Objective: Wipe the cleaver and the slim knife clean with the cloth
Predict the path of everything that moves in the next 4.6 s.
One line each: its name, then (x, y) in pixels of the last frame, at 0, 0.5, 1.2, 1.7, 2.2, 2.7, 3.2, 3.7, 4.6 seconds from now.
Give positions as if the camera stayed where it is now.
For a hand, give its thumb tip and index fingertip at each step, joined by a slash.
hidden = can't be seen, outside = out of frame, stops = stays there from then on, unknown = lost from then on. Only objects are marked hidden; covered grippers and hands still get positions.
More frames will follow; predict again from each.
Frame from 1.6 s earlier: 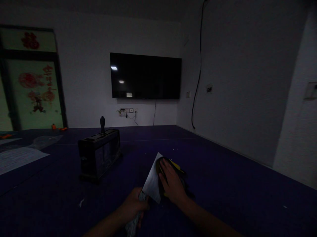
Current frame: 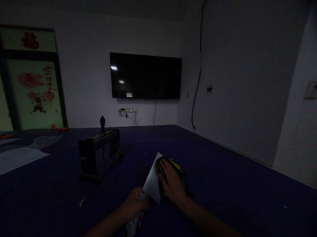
yellow and dark gray cloth: (171, 175) (171, 175) (171, 175) (171, 175) (171, 175) (172, 176) (171, 176) (170, 176) (162, 179)
right hand: (160, 174)/(160, 162) (160, 175)/(160, 163) (160, 175)/(160, 162) (160, 175)/(160, 162) (160, 175)/(159, 163) (160, 176)/(160, 163) (160, 175)/(159, 163) (161, 175)/(159, 163) (153, 202)/(140, 189)

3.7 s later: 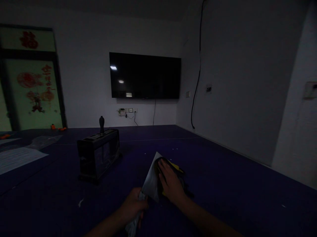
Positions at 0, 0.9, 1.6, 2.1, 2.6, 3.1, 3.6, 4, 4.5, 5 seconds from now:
steel cleaver: (150, 187) (146, 185) (140, 181) (145, 183) (142, 182) (146, 183) (144, 183) (143, 182) (146, 186) (144, 183)
yellow and dark gray cloth: (169, 176) (161, 179) (160, 179) (160, 181) (159, 180) (161, 181) (161, 177) stops
left hand: (150, 206)/(148, 201) (147, 203)/(147, 206) (144, 191)/(144, 191) (147, 199)/(149, 195) (147, 195)/(145, 194) (148, 199)/(148, 198) (150, 201)/(147, 198) (148, 196)/(145, 195) (150, 205)/(148, 200) (149, 199)/(146, 197)
right hand: (160, 175)/(158, 163) (152, 202)/(140, 189) (153, 192)/(143, 179) (150, 200)/(141, 183) (150, 193)/(144, 176) (150, 197)/(142, 180) (152, 187)/(147, 171) unknown

